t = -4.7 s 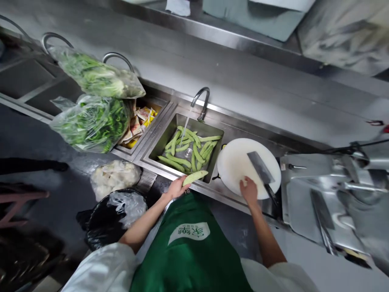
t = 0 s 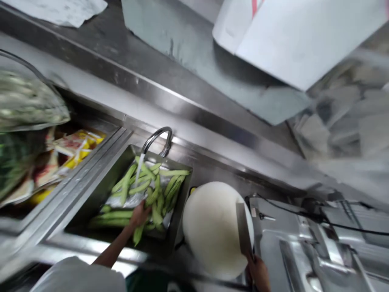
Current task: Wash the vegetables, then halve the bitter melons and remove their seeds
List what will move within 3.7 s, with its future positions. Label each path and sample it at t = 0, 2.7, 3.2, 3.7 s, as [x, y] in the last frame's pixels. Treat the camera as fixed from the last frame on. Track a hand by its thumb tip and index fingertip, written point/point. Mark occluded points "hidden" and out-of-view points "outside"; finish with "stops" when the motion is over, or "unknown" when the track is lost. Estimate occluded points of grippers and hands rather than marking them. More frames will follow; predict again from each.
cleaver with black handle: [244, 230] [228, 220] [233, 223] [231, 227]
left hand: [153, 204]/[151, 199] outside outside unknown
right hand: [247, 251]/[249, 264] [227, 258]/[230, 248] [205, 257]/[210, 242] outside

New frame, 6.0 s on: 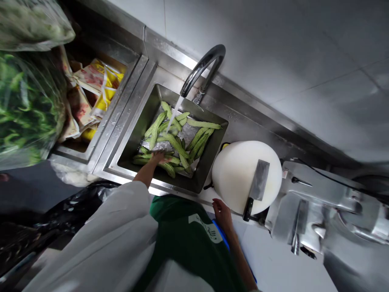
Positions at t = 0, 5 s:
left hand: [173, 156]/[167, 149] [164, 110]/[162, 108]
right hand: [213, 202]/[211, 200] [196, 153]/[195, 151]

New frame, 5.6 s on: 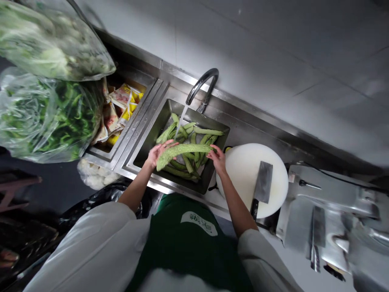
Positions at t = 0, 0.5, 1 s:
cleaver with black handle: [263, 184] [265, 184] [271, 176]
long curved bitter melon: [182, 149] [216, 164] [224, 169]
left hand: [165, 146]/[174, 143] [210, 170]/[209, 164] [219, 176]/[218, 168]
right hand: [210, 150]/[210, 146] [255, 206]/[262, 204] [254, 196]/[250, 197]

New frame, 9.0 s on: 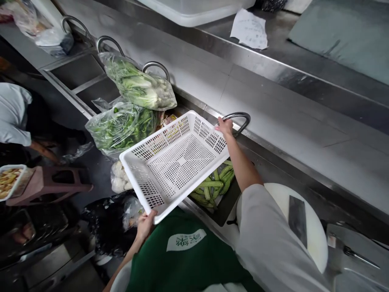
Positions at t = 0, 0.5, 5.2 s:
white perforated plastic basket: [178, 163] [187, 172] [184, 132]
left hand: [156, 211]/[154, 214] [153, 220]/[151, 221] [168, 161]/[167, 162]
right hand: [218, 117]/[218, 121] [221, 132]/[224, 130] [206, 145]/[205, 149]

